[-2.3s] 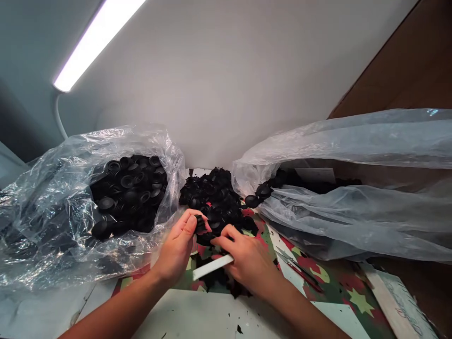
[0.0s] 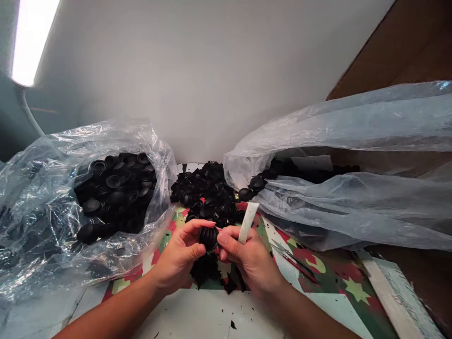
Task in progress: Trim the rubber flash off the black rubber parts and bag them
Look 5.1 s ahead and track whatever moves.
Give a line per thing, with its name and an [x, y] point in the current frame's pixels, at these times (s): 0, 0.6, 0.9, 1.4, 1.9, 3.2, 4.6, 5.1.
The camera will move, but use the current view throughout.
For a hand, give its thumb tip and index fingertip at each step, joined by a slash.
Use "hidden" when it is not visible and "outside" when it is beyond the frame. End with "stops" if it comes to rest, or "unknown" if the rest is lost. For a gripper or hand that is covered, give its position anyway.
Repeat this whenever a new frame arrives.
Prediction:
white-handled trimming knife: [247, 223] [278, 221] [277, 220] [252, 218] [239, 214] [244, 275] [242, 259] [215, 259]
left hand: [209, 245]/[213, 226] [201, 231]/[211, 221] [197, 231]/[215, 222] [130, 185]/[137, 173] [135, 161]/[140, 157] [212, 238]/[210, 191] [210, 228]/[214, 216] [202, 234]/[215, 229]
right hand: [216, 233]/[221, 255] [249, 213]/[226, 232] [247, 213]/[229, 232] [239, 211]/[232, 220] [233, 218]/[234, 226] [219, 236]/[215, 246] [229, 222]/[217, 215] [209, 229]/[219, 237]

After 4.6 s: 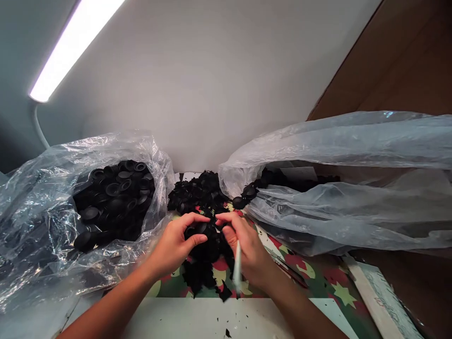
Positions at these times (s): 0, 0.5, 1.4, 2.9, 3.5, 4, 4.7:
white-handled trimming knife: [237, 264] [212, 266] [206, 290] [236, 265] [238, 255] [203, 244] [202, 270]
left hand: [207, 235]/[211, 224] [199, 241]/[212, 236] [209, 226]/[202, 229] [211, 229]/[208, 213] [211, 245]/[210, 220] [205, 243]/[219, 218] [199, 244]/[210, 240]
right hand: [225, 229]/[214, 222] [206, 237]/[215, 244] [208, 244]/[211, 262] [217, 230]/[220, 249] [218, 229]/[213, 221] [209, 231]/[209, 237] [215, 241]/[215, 253]

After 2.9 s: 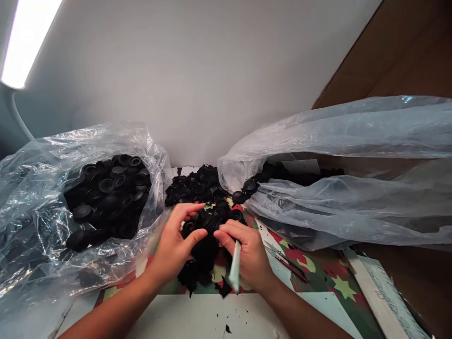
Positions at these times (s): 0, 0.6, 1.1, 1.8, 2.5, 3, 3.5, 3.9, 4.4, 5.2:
white-handled trimming knife: [235, 264] [238, 253] [201, 242] [200, 268] [189, 288] [197, 278] [242, 221] [246, 219] [233, 241] [236, 221]
black ribbed rubber part: [205, 230] [205, 238] [199, 234] [196, 239] [197, 236] [194, 221] [212, 231] [212, 232] [204, 227] [203, 231]
left hand: [209, 227]/[206, 210] [209, 244]/[208, 217] [203, 241]/[217, 215] [197, 242]/[208, 238] [206, 218]/[202, 229] [193, 215]/[199, 212] [216, 239]/[211, 223] [215, 240]/[208, 223] [199, 217]/[205, 224] [206, 224]/[201, 230]
right hand: [215, 227]/[218, 247] [216, 227]/[211, 218] [208, 228]/[207, 234] [213, 238]/[213, 251] [205, 243]/[210, 262] [194, 252]/[192, 251] [219, 224]/[228, 249] [220, 224]/[231, 250] [209, 239]/[209, 227] [213, 229]/[210, 236]

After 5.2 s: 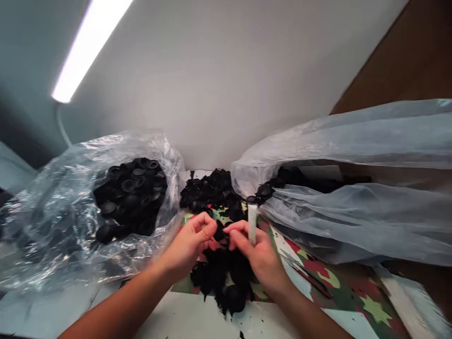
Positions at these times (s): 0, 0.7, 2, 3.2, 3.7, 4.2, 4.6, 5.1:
white-handled trimming knife: [252, 224] [237, 280] [253, 214] [246, 282] [284, 248] [276, 267] [270, 273] [252, 286]
black ribbed rubber part: hidden hidden [218, 236] [209, 237] [215, 230] [203, 235] [211, 235] [209, 236]
left hand: [222, 224]/[216, 231] [152, 180]/[153, 174] [232, 243]/[224, 223] [215, 241]/[215, 204] [205, 226]/[210, 224] [210, 219]/[202, 226] [218, 236]/[210, 233] [215, 240]/[213, 230]
right hand: [229, 230]/[225, 237] [234, 286]/[223, 261] [228, 222]/[233, 230] [231, 236]/[221, 241] [242, 223]/[245, 237] [230, 246]/[228, 253] [236, 239]/[233, 248] [228, 241]/[218, 249]

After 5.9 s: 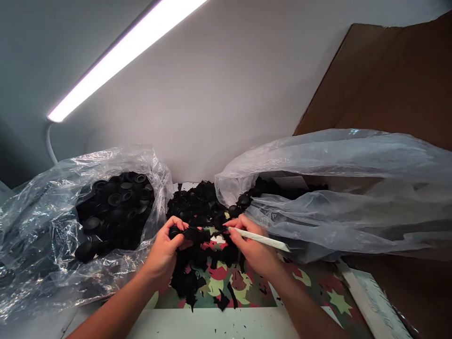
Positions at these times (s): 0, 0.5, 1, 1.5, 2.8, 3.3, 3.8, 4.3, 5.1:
white-handled trimming knife: [258, 238] [246, 245] [247, 239] [241, 293] [248, 258] [216, 271] [208, 267] [206, 292] [220, 274]
black ribbed rubber part: [189, 234] [192, 236] [201, 252] [194, 250] [194, 241] [199, 251] [196, 249] [193, 252] [193, 237]
left hand: [188, 236]/[179, 231] [188, 235]/[182, 227] [212, 265]/[214, 236] [198, 257]/[210, 242] [202, 241]/[201, 231] [204, 259]/[214, 244] [201, 255]/[211, 245] [207, 261]/[204, 254] [195, 240]/[198, 228]
right hand: [230, 228]/[237, 238] [215, 242]/[225, 252] [219, 238]/[225, 248] [212, 258]/[207, 267] [225, 239]/[216, 239] [207, 256]/[207, 252] [208, 253]/[210, 254] [205, 254]/[211, 270] [209, 246]/[215, 262]

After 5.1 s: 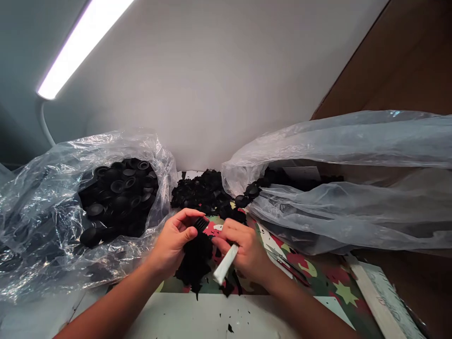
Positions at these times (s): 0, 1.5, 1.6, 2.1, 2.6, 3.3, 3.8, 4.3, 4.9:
white-handled trimming knife: [226, 264] [205, 258] [206, 260] [195, 285] [195, 287] [251, 222] [224, 271] [233, 247] [247, 228]
black ribbed rubber part: [199, 226] [204, 236] [201, 234] [197, 239] [193, 219] [215, 231] [209, 235] [202, 236] [208, 234]
left hand: [201, 229]/[203, 217] [192, 235]/[210, 230] [190, 236]/[212, 224] [201, 228]/[202, 241] [191, 211]/[199, 209] [213, 239]/[213, 224] [211, 236]/[211, 221] [210, 242]/[210, 217] [214, 244]/[208, 227]
right hand: [215, 236]/[221, 252] [205, 237]/[212, 245] [203, 236]/[214, 247] [205, 241]/[208, 256] [190, 263]/[200, 253] [223, 223]/[226, 240] [218, 234]/[211, 238] [208, 236]/[211, 246] [214, 231]/[213, 246]

